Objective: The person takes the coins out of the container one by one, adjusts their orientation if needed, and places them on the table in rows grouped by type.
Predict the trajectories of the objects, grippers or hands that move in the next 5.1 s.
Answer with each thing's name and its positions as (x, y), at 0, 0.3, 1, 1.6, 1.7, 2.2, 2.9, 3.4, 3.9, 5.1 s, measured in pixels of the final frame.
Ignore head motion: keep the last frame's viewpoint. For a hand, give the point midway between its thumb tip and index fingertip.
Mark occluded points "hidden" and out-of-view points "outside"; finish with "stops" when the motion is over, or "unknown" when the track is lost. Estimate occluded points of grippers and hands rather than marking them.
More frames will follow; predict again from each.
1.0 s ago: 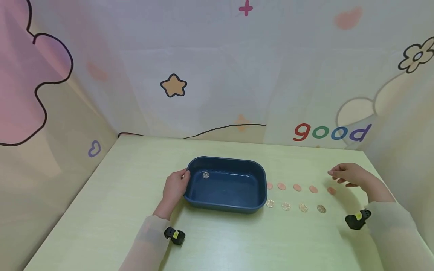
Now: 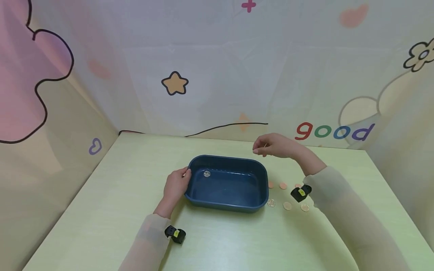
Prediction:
silver coin: (207, 174) (207, 174) (207, 174) (207, 174) (207, 174) (207, 177) (205, 179) (208, 182) (205, 169) (234, 178)
right hand: (254, 152) (240, 153) (219, 163) (212, 170) (211, 171) (210, 174) (209, 175) (212, 176) (210, 164) (237, 172)

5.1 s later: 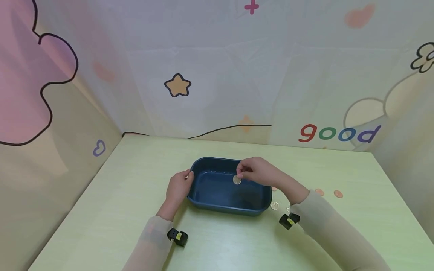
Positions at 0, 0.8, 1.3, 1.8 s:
silver coin: (237, 180) (275, 190) (310, 198) (332, 208)
right hand: (239, 174) (274, 184) (307, 192) (329, 201)

